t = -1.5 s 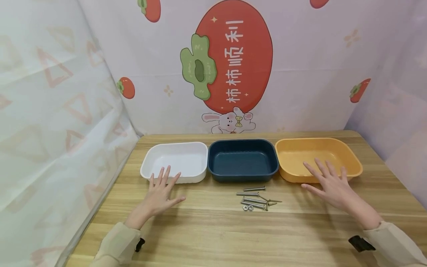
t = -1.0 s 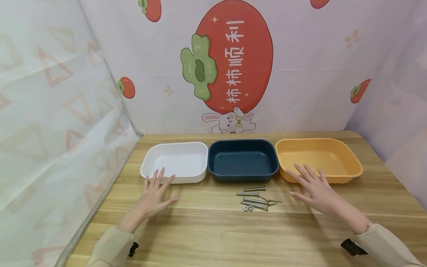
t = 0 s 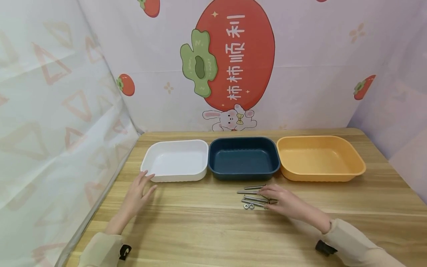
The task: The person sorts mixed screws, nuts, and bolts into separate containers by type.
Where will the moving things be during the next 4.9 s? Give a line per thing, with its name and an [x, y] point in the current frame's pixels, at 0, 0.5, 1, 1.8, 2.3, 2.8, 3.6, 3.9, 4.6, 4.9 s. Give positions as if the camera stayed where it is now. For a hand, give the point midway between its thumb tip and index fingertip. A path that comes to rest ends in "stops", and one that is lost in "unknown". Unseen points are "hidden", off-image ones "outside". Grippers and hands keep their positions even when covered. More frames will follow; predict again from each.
silver hex nut: [252, 207] [252, 207] [252, 207] [252, 207] [249, 204] [240, 197] [217, 186] [210, 181] [198, 172] [197, 168]
right hand: [261, 202] [252, 208] [251, 209] [251, 209] [249, 207] [240, 199] [217, 188] [209, 182] [196, 173] [196, 169]

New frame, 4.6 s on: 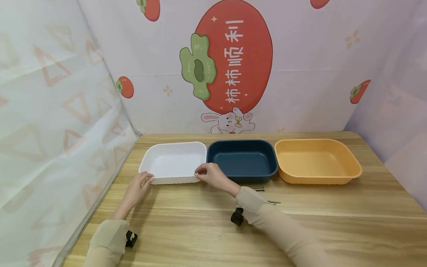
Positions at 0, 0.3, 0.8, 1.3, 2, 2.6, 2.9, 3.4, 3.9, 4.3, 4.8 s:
silver hex nut: [197, 174] [196, 170] [169, 158] stops
right hand: [195, 175] [194, 171] [194, 169] [201, 175] [221, 190] [235, 201] [238, 204] [241, 209] stops

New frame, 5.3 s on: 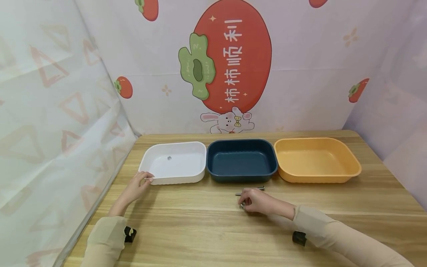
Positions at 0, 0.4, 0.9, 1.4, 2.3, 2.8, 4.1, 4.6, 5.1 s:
silver hex nut: [242, 205] [239, 201] [232, 195] [222, 187] [209, 174] [203, 170] hidden hidden hidden
left hand: [152, 180] [152, 180] [152, 180] [152, 180] [152, 181] [152, 181] [153, 180] [161, 175] [181, 174]
right hand: [242, 207] [238, 204] [230, 197] [221, 190] [208, 176] [202, 171] [204, 168] [218, 176] [235, 185]

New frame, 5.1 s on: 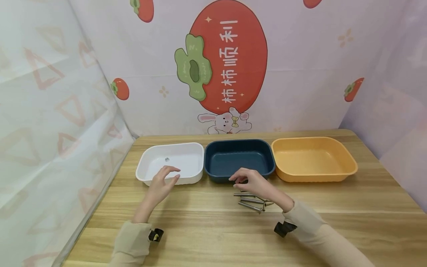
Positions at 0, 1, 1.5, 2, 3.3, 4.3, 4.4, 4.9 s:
long silver bolt: [250, 207] [250, 207] [249, 206] [250, 206] [249, 208] [250, 194] [251, 192] [251, 187]
left hand: [179, 175] [213, 175] [218, 178] [220, 179] stops
right hand: [232, 185] [249, 204] [251, 208] [252, 209] [250, 209] [252, 197] [252, 195] [253, 188]

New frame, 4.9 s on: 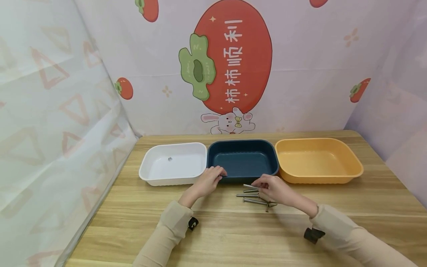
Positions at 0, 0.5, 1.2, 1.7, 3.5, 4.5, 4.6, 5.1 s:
long silver bolt: [255, 188] [255, 179] [256, 168] [256, 163] stops
right hand: [257, 189] [257, 181] [258, 169] [258, 163] [257, 167] [256, 191] [256, 193] [255, 201]

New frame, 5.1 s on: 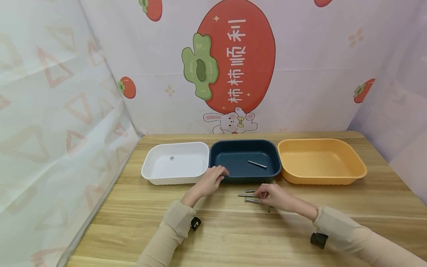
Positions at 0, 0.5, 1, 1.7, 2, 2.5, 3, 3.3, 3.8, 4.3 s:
long silver bolt: [256, 201] [256, 201] [256, 202] [255, 205] [255, 206] [256, 201] [257, 194] [257, 188] [259, 179] [259, 173]
right hand: [257, 201] [257, 202] [257, 204] [256, 207] [256, 208] [256, 203] [258, 196] [258, 189] [258, 180] [259, 174]

